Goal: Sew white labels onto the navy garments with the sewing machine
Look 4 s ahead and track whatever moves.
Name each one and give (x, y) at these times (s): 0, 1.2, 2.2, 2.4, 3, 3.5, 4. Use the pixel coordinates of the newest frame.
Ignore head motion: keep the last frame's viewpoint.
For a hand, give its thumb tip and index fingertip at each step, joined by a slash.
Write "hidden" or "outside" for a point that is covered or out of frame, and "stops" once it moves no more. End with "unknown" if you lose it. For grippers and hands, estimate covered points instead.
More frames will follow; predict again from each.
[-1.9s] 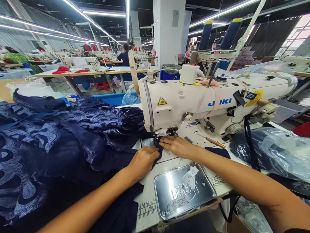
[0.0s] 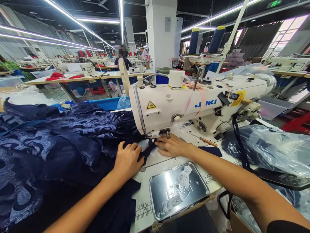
navy lace garment: (99, 149) (101, 145) (101, 143) (101, 142) (100, 140) stops
left hand: (142, 154)/(142, 153) (150, 151)/(152, 152) (143, 152)/(152, 150) (143, 151)/(151, 148) (144, 147)/(144, 147) (144, 145)/(146, 141) (144, 145)/(145, 142)
right hand: (158, 151)/(155, 145) (158, 150)/(154, 151) (157, 152)/(153, 148) (157, 154)/(152, 146) (155, 149)/(153, 139) (164, 151)/(162, 148) (164, 148)/(162, 150)

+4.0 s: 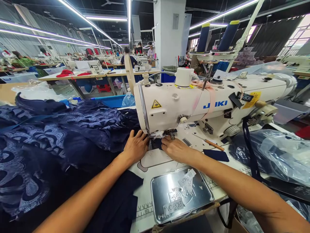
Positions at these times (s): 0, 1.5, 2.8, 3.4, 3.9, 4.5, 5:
navy lace garment: (102, 136) (88, 149) (102, 130) stops
navy lace garment: (115, 197) (85, 227) (109, 182) (94, 188) (97, 160) (91, 165) (84, 169)
white label: hidden hidden hidden (181, 177) (178, 167) (158, 164) (153, 156)
left hand: (147, 144)/(148, 141) (92, 202)/(106, 198) (147, 166)/(151, 160) (148, 174)/(151, 171) (158, 150)/(163, 151) (161, 155)/(159, 157) (158, 156)/(156, 158)
right hand: (167, 148)/(165, 150) (169, 142)/(165, 142) (174, 212)/(167, 208) (179, 171)/(180, 174) (177, 160)/(177, 165) (163, 156)/(162, 157) (156, 151)/(157, 153)

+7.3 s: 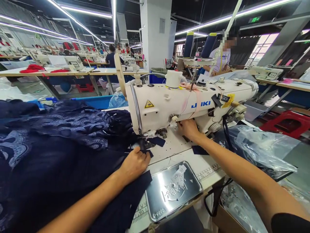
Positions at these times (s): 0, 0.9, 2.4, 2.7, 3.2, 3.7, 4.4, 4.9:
navy lace garment: (90, 159) (78, 171) (77, 167) (77, 167) (79, 165) (83, 161) (79, 147) (82, 148)
left hand: (146, 155)/(148, 154) (140, 159)/(140, 162) (141, 165)/(144, 167) (144, 158)/(149, 158) (145, 155)/(149, 155) (146, 152)/(149, 153) (128, 152)/(137, 146) (136, 150)/(142, 143)
right hand: (178, 123)/(177, 124) (152, 151)/(153, 153) (155, 154)/(148, 154) (156, 148)/(148, 148) (155, 146)/(148, 146) (154, 143)/(147, 144) (152, 154)/(150, 147) (152, 148)/(146, 148)

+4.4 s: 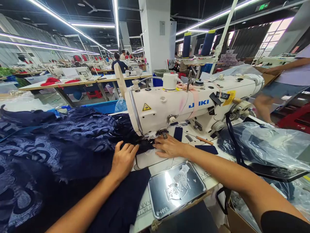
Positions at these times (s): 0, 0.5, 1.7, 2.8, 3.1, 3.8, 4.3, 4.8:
navy lace garment: (90, 149) (92, 149) (93, 149) (95, 145) (92, 144) (91, 145) (89, 148) (90, 145)
left hand: (132, 152)/(141, 147) (140, 150)/(146, 144) (142, 155)/(151, 152) (140, 146)/(147, 144) (139, 150)/(140, 149) (142, 147)/(144, 143) (142, 145)/(144, 143) (142, 144)/(142, 144)
right hand: (155, 154)/(154, 147) (155, 149)/(150, 149) (157, 151)/(152, 151) (154, 150)/(150, 142) (153, 149)/(154, 141) (161, 150)/(159, 151) (159, 150)/(158, 151) (160, 147)/(157, 147)

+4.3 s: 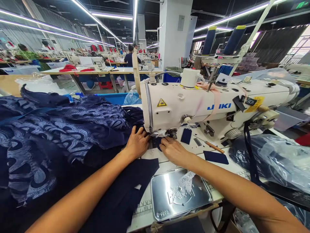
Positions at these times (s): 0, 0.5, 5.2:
navy lace garment: (97, 136) (98, 133) (139, 130)
navy lace garment: (126, 189) (126, 189) (136, 156)
left hand: (148, 141)/(150, 139) (148, 140)/(148, 140) (158, 148)/(156, 146)
right hand: (165, 148)/(163, 150) (166, 145)/(163, 145) outside

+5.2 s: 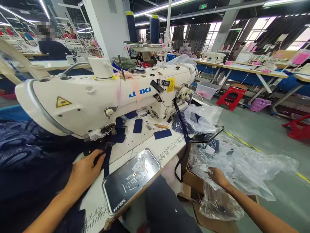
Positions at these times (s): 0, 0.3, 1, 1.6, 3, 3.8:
navy lace garment: (51, 181) (55, 174) (30, 220) outside outside outside
bunch of white labels: (205, 168) (191, 173) (115, 195) (106, 207) stops
left hand: (103, 154)/(104, 153) (104, 155)/(103, 152) (102, 159)/(105, 156) (102, 160)/(105, 159) (91, 158)/(93, 160) (89, 162)/(94, 164)

